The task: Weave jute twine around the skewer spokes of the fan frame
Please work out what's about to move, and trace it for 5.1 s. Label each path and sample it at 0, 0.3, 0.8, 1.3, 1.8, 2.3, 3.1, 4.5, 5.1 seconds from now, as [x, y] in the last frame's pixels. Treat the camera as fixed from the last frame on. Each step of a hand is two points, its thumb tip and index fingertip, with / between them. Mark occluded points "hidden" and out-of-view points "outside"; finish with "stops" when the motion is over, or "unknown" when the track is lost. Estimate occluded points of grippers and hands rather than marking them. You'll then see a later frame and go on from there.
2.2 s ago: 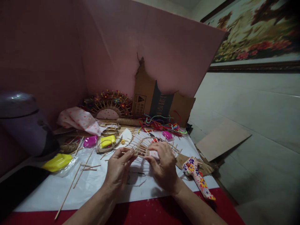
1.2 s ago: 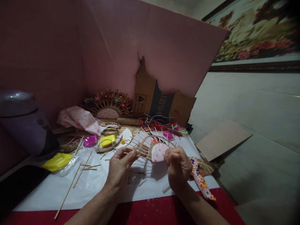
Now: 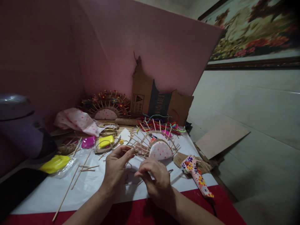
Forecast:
semicircular skewer fan frame with pink dotted centre: [157, 144] [153, 141] [151, 139] [163, 139] [167, 141] [169, 143] [170, 144] stops
jute twine strand: [133, 166] [129, 165] [127, 159] [128, 159] [130, 163] [129, 169] stops
left hand: [134, 150]/[134, 151] [130, 145]/[128, 147] [124, 141]/[121, 141] [130, 145]/[128, 146] [132, 147]/[129, 147] [132, 149]/[130, 148] stops
right hand: [139, 173]/[140, 176] [136, 173]/[136, 177] [140, 157]/[138, 163] [151, 150]/[147, 153] [150, 153]/[150, 157] [151, 153]/[150, 157] [151, 155]/[151, 157] [149, 157]/[148, 158] [149, 156]/[148, 157]

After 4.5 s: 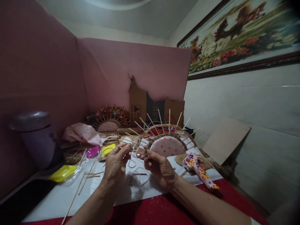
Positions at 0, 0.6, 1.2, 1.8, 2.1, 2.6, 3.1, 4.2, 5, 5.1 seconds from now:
semicircular skewer fan frame with pink dotted centre: [165, 139] [165, 138] [165, 139] [165, 138] [163, 139] [151, 143] [149, 144] [152, 143] [155, 144] [155, 144]
jute twine strand: [132, 162] [132, 162] [133, 163] [133, 163] [132, 166] [131, 164] [131, 163] [129, 171] [132, 172] [134, 170]
left hand: [131, 145]/[129, 144] [132, 145]/[130, 145] [132, 145]/[130, 145] [133, 145]/[131, 145] [131, 146]/[128, 147] [124, 144]/[121, 145] [124, 144]/[121, 145] [126, 145]/[123, 145] [133, 145]/[131, 145] [135, 146]/[134, 146]
right hand: [149, 152]/[148, 154] [148, 151]/[148, 153] [149, 151]/[147, 151] [151, 148]/[149, 154] [152, 147]/[150, 155] [137, 169]/[136, 166] [153, 155]/[153, 170] [128, 217]/outside [148, 156]/[144, 153] [147, 155]/[145, 153]

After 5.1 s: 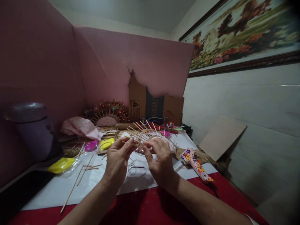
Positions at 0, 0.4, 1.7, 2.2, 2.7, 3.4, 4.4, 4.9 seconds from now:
semicircular skewer fan frame with pink dotted centre: [154, 137] [156, 137] [155, 137] [155, 137] [156, 138] [153, 138] [143, 128] [142, 129]
jute twine strand: [132, 162] [135, 162] [134, 163] [134, 161] [137, 163] [128, 162] [125, 152] [125, 150]
left hand: [133, 139]/[132, 139] [139, 142]/[137, 142] [136, 141]/[134, 141] [137, 142]/[136, 142] [139, 143]/[139, 144] [129, 138]/[126, 139] [115, 134]/[111, 135] [115, 133]/[110, 137]
right hand: [145, 149]/[143, 147] [147, 147]/[147, 148] [155, 146]/[154, 143] [149, 145]/[147, 146] [155, 145]/[154, 143] [136, 178]/[131, 186] [142, 160]/[142, 166] [142, 163]/[144, 171]

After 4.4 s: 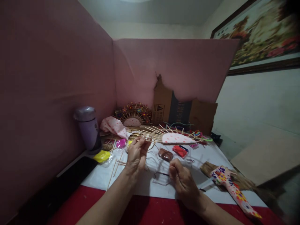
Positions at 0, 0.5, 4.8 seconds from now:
jute twine strand: [155, 156] [155, 155] [154, 148]
right hand: [171, 167]/[171, 174] [171, 170]/[172, 179] [167, 209]/[158, 197]

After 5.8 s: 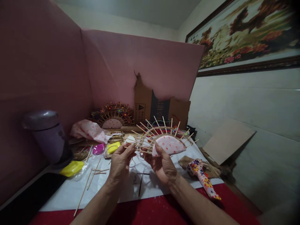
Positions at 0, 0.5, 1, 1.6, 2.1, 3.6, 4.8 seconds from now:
semicircular skewer fan frame with pink dotted centre: [165, 139] [166, 137] [162, 137] [160, 137] [161, 136] [157, 135] [161, 136]
jute twine strand: [134, 162] [132, 161] [134, 165] [131, 168] [129, 167] [130, 150] [132, 151]
left hand: [135, 145]/[133, 145] [127, 142]/[129, 140] [137, 147]/[137, 143] [138, 149]/[139, 148] [139, 149]/[139, 147] [128, 141]/[125, 143] [137, 144]/[135, 148]
right hand: [155, 144]/[150, 143] [155, 145]/[152, 142] [155, 147]/[148, 145] [154, 149]/[147, 148] [156, 150]/[148, 149] [150, 154]/[143, 159] [159, 152]/[151, 152]

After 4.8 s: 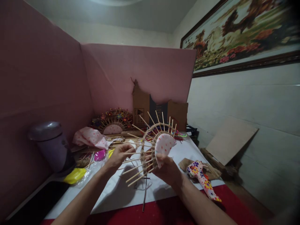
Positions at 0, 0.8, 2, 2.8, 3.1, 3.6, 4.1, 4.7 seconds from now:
semicircular skewer fan frame with pink dotted centre: [158, 140] [162, 138] [161, 138] [156, 140] [156, 139] [152, 141] [153, 143] [151, 144]
jute twine strand: [132, 156] [123, 149] [128, 166] [121, 167] [124, 150] [123, 150] [124, 159] [123, 155]
left hand: [136, 149]/[134, 153] [120, 140]/[120, 136] [143, 151]/[146, 148] [136, 139]/[126, 144] [132, 138]/[128, 142] [135, 137]/[134, 138] [137, 141]/[136, 144] [131, 138]/[125, 143]
right hand: [156, 156]/[149, 156] [159, 150]/[148, 149] [157, 153]/[147, 151] [153, 158]/[145, 158] [153, 155]/[143, 155] [152, 159]/[144, 162] [153, 163]/[144, 165] [151, 165]/[145, 170]

